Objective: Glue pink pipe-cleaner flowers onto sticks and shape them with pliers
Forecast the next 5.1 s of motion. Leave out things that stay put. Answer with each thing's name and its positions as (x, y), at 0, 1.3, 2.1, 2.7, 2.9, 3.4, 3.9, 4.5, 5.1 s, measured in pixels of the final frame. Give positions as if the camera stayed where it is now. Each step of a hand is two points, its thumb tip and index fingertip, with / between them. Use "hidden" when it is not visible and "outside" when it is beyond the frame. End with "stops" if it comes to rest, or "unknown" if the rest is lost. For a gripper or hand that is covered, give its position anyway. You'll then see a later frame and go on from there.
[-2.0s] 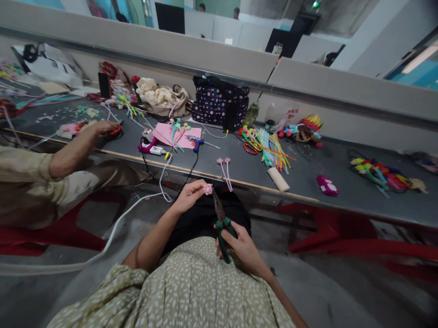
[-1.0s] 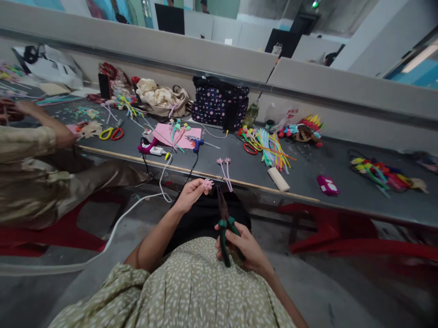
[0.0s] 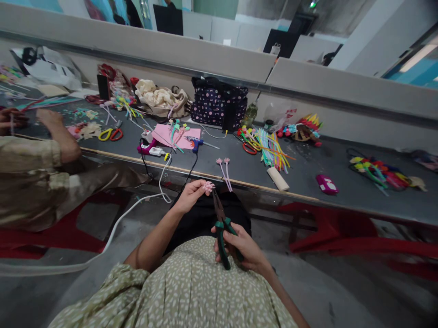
left hand: (208, 187)/(209, 193) (208, 187)/(208, 192) (209, 185)/(211, 190) (210, 182)/(213, 182) (211, 183)/(211, 182) (212, 185)/(213, 188) stops
right hand: (222, 231)/(214, 230) (221, 229)/(214, 225) (221, 226)/(216, 223) (220, 226)/(214, 223) (222, 227)/(216, 225) (225, 232)/(218, 227) (225, 230)/(216, 228) (226, 223)/(218, 222) (226, 228)/(219, 223)

